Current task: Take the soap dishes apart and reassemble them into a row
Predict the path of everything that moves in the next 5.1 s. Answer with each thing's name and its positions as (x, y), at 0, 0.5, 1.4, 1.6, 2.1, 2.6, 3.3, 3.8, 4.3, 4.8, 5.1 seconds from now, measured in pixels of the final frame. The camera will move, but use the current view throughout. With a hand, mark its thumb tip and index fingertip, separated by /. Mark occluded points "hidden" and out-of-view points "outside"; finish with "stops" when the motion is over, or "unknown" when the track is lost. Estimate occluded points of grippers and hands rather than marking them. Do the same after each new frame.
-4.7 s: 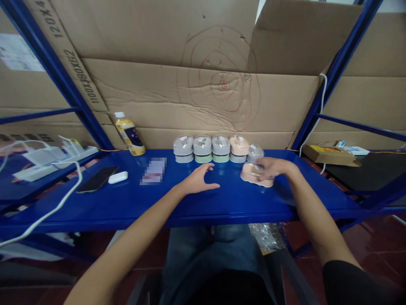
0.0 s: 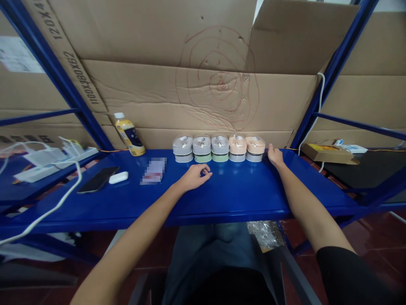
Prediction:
pink soap dish: (256, 145) (255, 145) (226, 162) (217, 173) (219, 176) (219, 175) (210, 158) (221, 175) stops
clear soap dish lid: (256, 141) (255, 141) (226, 156) (217, 169) (219, 172) (238, 151) (240, 147) (239, 152) (221, 170) stops
left hand: (212, 174)/(210, 174) (212, 174)/(210, 175) (213, 174)/(209, 158) (216, 184)/(212, 159) (221, 189)/(217, 162) (218, 183)/(220, 176) (204, 161)/(205, 167) (220, 188)/(220, 172) (222, 186)/(211, 154) (222, 185)/(215, 157) (221, 186)/(216, 158)

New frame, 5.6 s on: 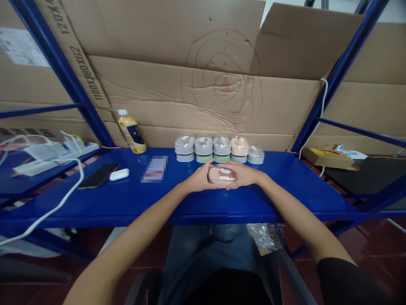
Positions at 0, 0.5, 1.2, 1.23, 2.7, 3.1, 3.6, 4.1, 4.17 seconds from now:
gray soap dish: (256, 155) (256, 155) (256, 155) (256, 155) (224, 177) (222, 176) (213, 158) (223, 174) (223, 174)
pink soap dish: (222, 176) (273, 177) (269, 155) stops
clear soap dish lid: (223, 173) (274, 174) (269, 152) stops
clear soap dish lid: hidden hidden hidden hidden (238, 157) (240, 155) (242, 150) (229, 167) (227, 169)
left hand: (221, 188)/(217, 161) (219, 181)/(217, 168) (218, 180)/(217, 169) (218, 180)/(217, 169) (217, 191)/(224, 178) (219, 187)/(221, 177) (211, 168)/(211, 165) (220, 189)/(219, 165) (221, 189)/(218, 161)
right hand: (227, 191)/(216, 165) (272, 185)/(273, 167) (273, 149)/(278, 150) (273, 149)/(279, 149) (229, 163)/(233, 148) (232, 162)/(237, 149) (237, 155)/(240, 144) (227, 180)/(224, 156) (225, 184)/(220, 158)

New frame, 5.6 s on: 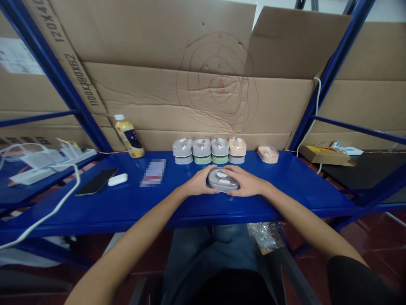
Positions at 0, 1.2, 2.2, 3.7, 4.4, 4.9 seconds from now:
gray soap dish: (223, 180) hidden (251, 155) stops
pink soap dish: (237, 147) (236, 146) (217, 173) (214, 164) (219, 174) (220, 176)
clear soap dish lid: hidden hidden (218, 168) (237, 154) (221, 170) (221, 171)
left hand: (220, 193)/(220, 166) (219, 184)/(220, 172) (216, 182)/(212, 161) (211, 170)/(213, 167) (221, 187)/(210, 156) (222, 190)/(213, 157)
right hand: (227, 196)/(218, 170) (233, 153)/(244, 139) (227, 181)/(217, 164) (233, 154)/(232, 148) (217, 183)/(213, 162) (216, 186)/(212, 165)

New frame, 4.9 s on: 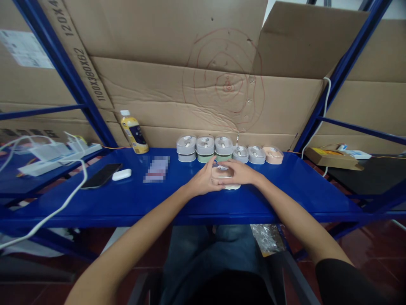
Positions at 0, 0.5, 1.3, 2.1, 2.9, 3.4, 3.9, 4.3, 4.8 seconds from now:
pink soap dish: (224, 175) (223, 175) (273, 146) stops
gray soap dish: (240, 153) (240, 153) (240, 153) (238, 154) (221, 176) (223, 176) (213, 152) (224, 177) (228, 177)
clear soap dish lid: hidden hidden hidden hidden (221, 173) (241, 153) (244, 148) (242, 152) (227, 166)
left hand: (225, 189)/(216, 155) (223, 189)/(219, 160) (219, 174)/(213, 155) (218, 175)/(214, 158) (222, 190)/(218, 158) (220, 184)/(222, 177) (208, 161)/(211, 160) (220, 185)/(220, 179) (222, 190)/(219, 158)
right hand: (219, 184)/(215, 164) (227, 191)/(219, 163) (267, 149)/(284, 143) (232, 166)/(237, 152) (222, 190)/(215, 163) (235, 160)/(237, 147) (240, 151)/(241, 144) (235, 157)/(236, 148) (228, 177)/(223, 157)

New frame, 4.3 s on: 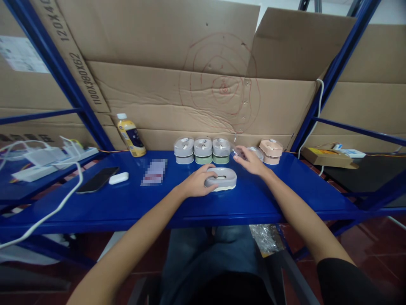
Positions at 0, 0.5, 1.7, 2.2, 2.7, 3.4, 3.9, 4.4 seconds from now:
gray soap dish: (221, 178) (225, 178) (231, 180) (229, 177) (230, 176) (231, 177) (239, 161) hidden
clear soap dish lid: (240, 153) (225, 168) (232, 176) (230, 174) (231, 174) (231, 175) hidden hidden
left hand: (218, 187)/(218, 180) (220, 192)/(216, 159) (217, 182)/(217, 167) (221, 184)/(219, 165) (221, 184)/(219, 165) (220, 183)/(224, 166) (219, 182)/(218, 165) (218, 183)/(218, 167)
right hand: (233, 158)/(233, 149) (226, 178)/(221, 158) (238, 196)/(240, 173) (230, 182)/(233, 167) (230, 186)/(229, 167) (240, 192)/(232, 170) (239, 171)/(241, 156) (220, 156)/(229, 140)

